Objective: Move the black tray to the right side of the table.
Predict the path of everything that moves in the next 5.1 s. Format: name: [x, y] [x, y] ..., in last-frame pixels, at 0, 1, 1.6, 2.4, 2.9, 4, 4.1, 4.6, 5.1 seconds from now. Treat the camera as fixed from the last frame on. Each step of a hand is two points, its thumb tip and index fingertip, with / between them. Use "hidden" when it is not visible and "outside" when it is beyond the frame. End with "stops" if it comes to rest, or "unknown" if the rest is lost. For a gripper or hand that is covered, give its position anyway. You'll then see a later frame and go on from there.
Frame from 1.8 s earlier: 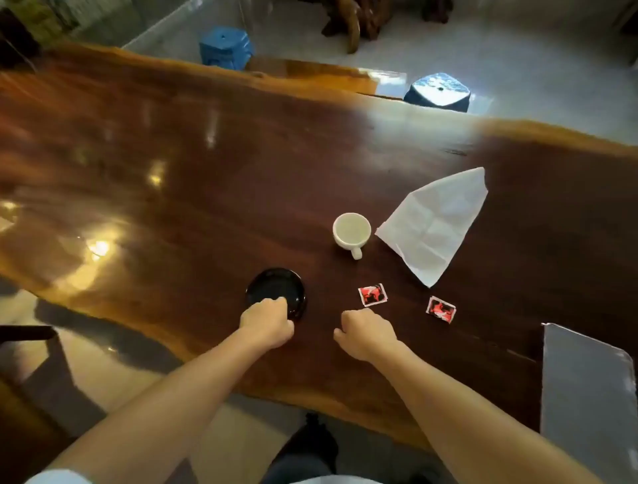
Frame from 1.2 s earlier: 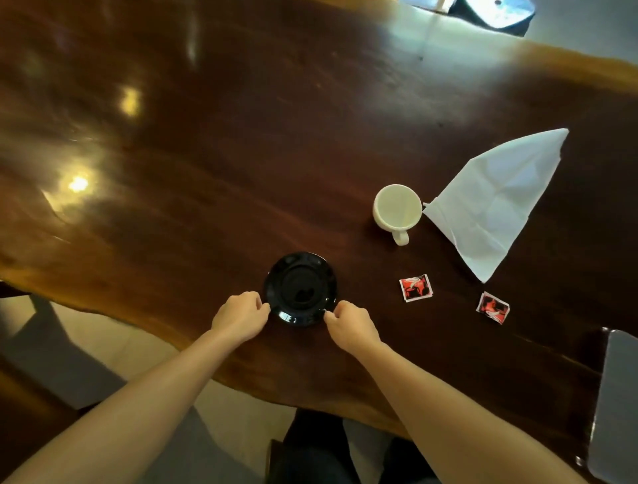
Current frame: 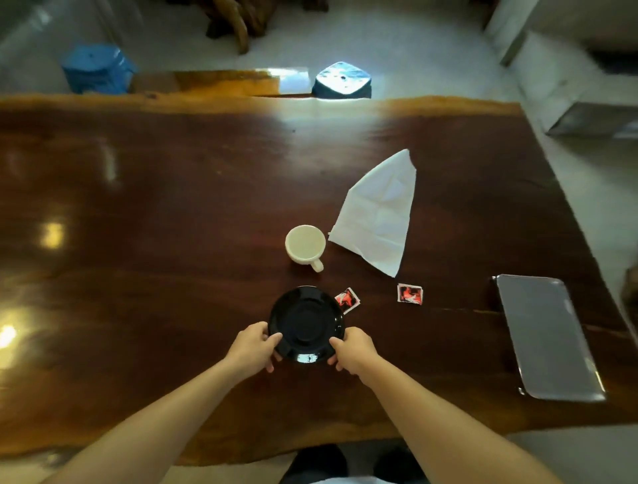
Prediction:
round black tray: [306, 323] [507, 298] [539, 306] [490, 319] [469, 325] [467, 332] [466, 332] [473, 330] [473, 322]
left hand: [279, 334]/[280, 340] [484, 307]/[479, 312] [526, 316]/[520, 322] [480, 329]/[477, 338] [455, 334]/[450, 342] [454, 343]/[452, 350] [454, 343]/[451, 349] [459, 341]/[450, 348] [444, 309]/[439, 309]
right hand: [333, 338]/[334, 342] [538, 316]/[542, 323] [571, 318]/[577, 324] [520, 329]/[523, 336] [497, 334]/[512, 343] [512, 351]/[506, 351] [513, 351]/[507, 349] [516, 343]/[514, 347] [491, 293]/[487, 294]

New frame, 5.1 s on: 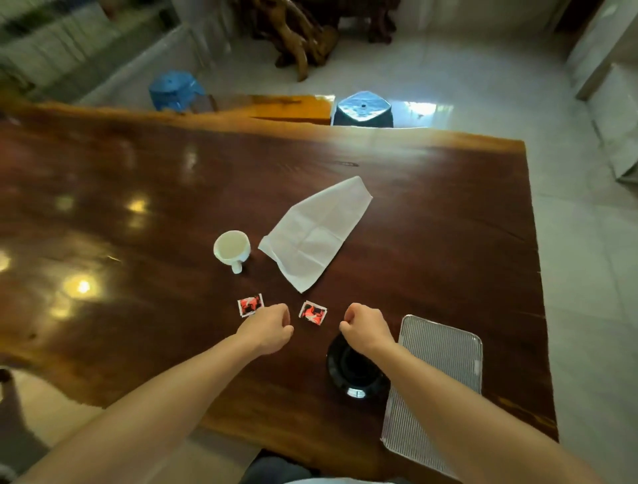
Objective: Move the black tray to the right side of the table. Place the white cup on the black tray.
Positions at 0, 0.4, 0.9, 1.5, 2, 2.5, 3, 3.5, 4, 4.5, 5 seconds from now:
white cup: [232, 248] [232, 248] [232, 248] [232, 248] [227, 245] [225, 249] [245, 254] [299, 289] [343, 332] [356, 357] [357, 359]
left hand: [291, 324]/[288, 324] [238, 299]/[238, 299] [200, 281]/[201, 280] [223, 271]/[223, 245] [229, 264]/[227, 235] [224, 269]/[226, 235] [242, 274]/[249, 237] [290, 314]/[305, 273] [336, 359]/[350, 315] [351, 381]/[358, 334] [352, 384]/[359, 336]
right hand: [343, 322]/[344, 323] [284, 300]/[287, 294] [243, 272]/[247, 266] [238, 259]/[253, 235] [219, 253]/[236, 234] [217, 260]/[237, 239] [238, 268]/[262, 246] [287, 305]/[318, 282] [335, 350]/[364, 326] [346, 374]/[373, 345] [349, 376]/[375, 348]

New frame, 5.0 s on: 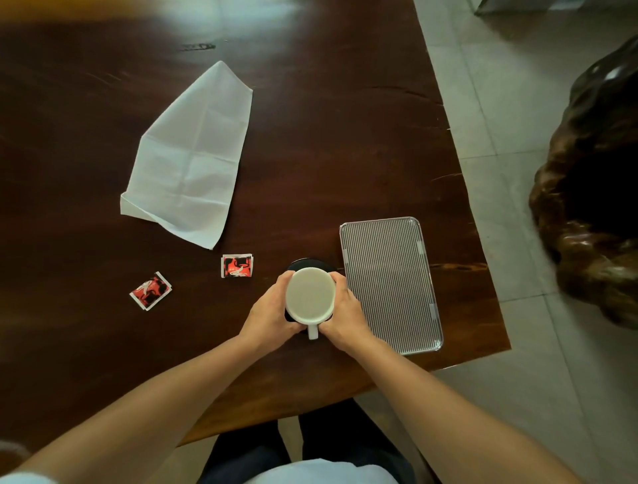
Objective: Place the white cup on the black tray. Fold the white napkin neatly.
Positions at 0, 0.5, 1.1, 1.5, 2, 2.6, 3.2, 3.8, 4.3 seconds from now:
white cloth napkin: [191, 160] [191, 160] [191, 160] [191, 160] [191, 160] [188, 162] [180, 149] [136, 169] [70, 235]
left hand: [315, 324]/[303, 272] [315, 326]/[302, 274] [277, 316]/[279, 274] [224, 277]/[231, 279] [128, 270]/[140, 273] [132, 222]/[154, 212] [138, 210]/[141, 210] [1, 136]/outside outside
right hand: [308, 317]/[324, 276] [312, 323]/[327, 277] [338, 305]/[341, 262] [303, 251]/[297, 254] [203, 247]/[201, 247] [189, 244]/[189, 236] [177, 228]/[183, 226] [137, 103]/[123, 107] [105, 104]/[100, 100]

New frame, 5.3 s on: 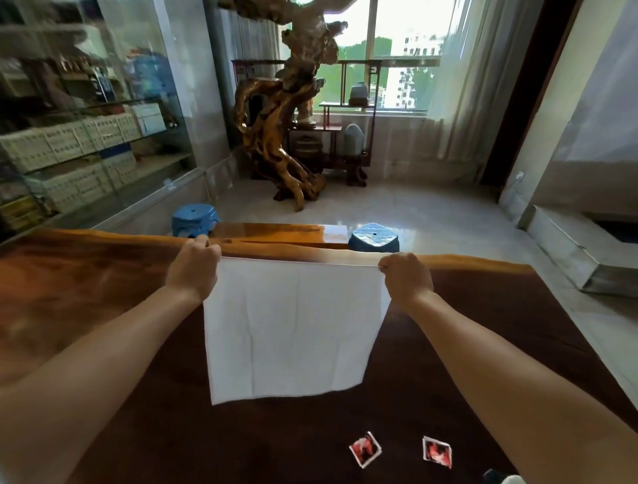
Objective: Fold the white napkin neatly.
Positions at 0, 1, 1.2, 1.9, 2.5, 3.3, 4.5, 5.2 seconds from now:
white cloth napkin: [292, 327] [285, 453] [285, 473] [281, 445] [281, 447] [281, 438] [282, 445] [282, 450]
left hand: [202, 270]/[210, 268] outside outside [198, 424]/[198, 429] [202, 418]/[201, 424] [239, 475]/[232, 442] outside/[219, 448] outside/[216, 448]
right hand: [394, 269]/[379, 268] [395, 464]/[378, 463] [382, 453]/[372, 455] [344, 381]/[343, 384] [348, 389]/[347, 396] [248, 457]/[255, 427] [294, 429]/[311, 400] [328, 417]/[338, 392]

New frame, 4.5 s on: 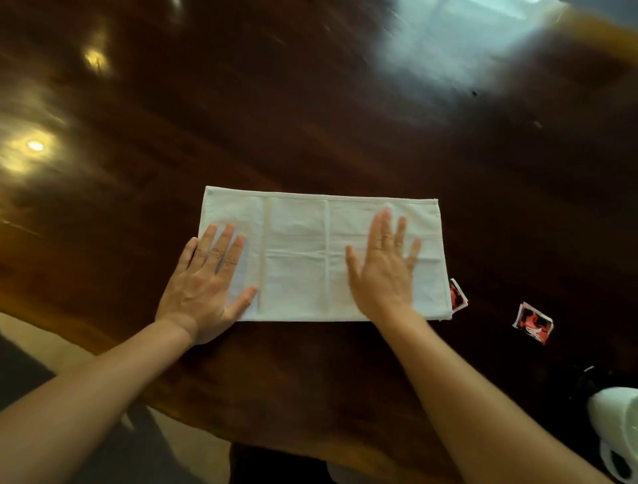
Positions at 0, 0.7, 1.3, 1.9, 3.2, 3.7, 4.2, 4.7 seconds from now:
white cloth napkin: [325, 255] [321, 257] [318, 255] [324, 256] [331, 231] [419, 132] [287, 237] [282, 243]
left hand: [252, 287]/[236, 235] [253, 287]/[233, 234] [272, 240]/[288, 217] [311, 216]/[336, 212] [337, 153]/[338, 152] [390, 22]/[394, 26] [203, 212]/[210, 216] [226, 231]/[243, 219]
right hand: [351, 246]/[383, 214] [399, 242]/[420, 214] [319, 300]/[353, 302] [315, 299]/[347, 304] [370, 287]/[377, 289] [512, 210]/[506, 202] [278, 323]/[277, 315] [278, 308]/[289, 300]

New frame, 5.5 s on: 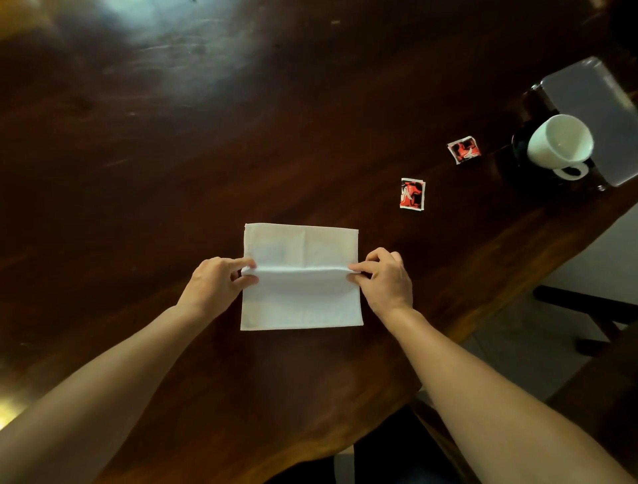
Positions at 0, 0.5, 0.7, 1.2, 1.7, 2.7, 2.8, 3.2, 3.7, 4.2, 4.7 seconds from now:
white cloth napkin: [301, 275] [303, 251] [305, 202] [304, 263] [301, 270] [305, 273] [305, 273] [296, 271] [294, 272] [305, 273] [307, 270]
left hand: [254, 276]/[254, 263] [246, 233]/[246, 229] [228, 228]/[229, 218] [244, 301]/[256, 282] [259, 255]/[258, 251] [263, 255]/[257, 237] [283, 273]/[277, 246] [287, 281]/[274, 246] [293, 306]/[259, 269] [295, 283]/[288, 254] [292, 272]/[292, 253]
right hand: [349, 275]/[352, 266] [375, 238]/[365, 230] [388, 213]/[373, 203] [376, 286]/[362, 270] [336, 254]/[338, 244] [359, 247]/[358, 231] [338, 263]/[339, 240] [288, 283]/[297, 247] [315, 264]/[309, 229] [310, 281]/[321, 251] [325, 276]/[336, 255]

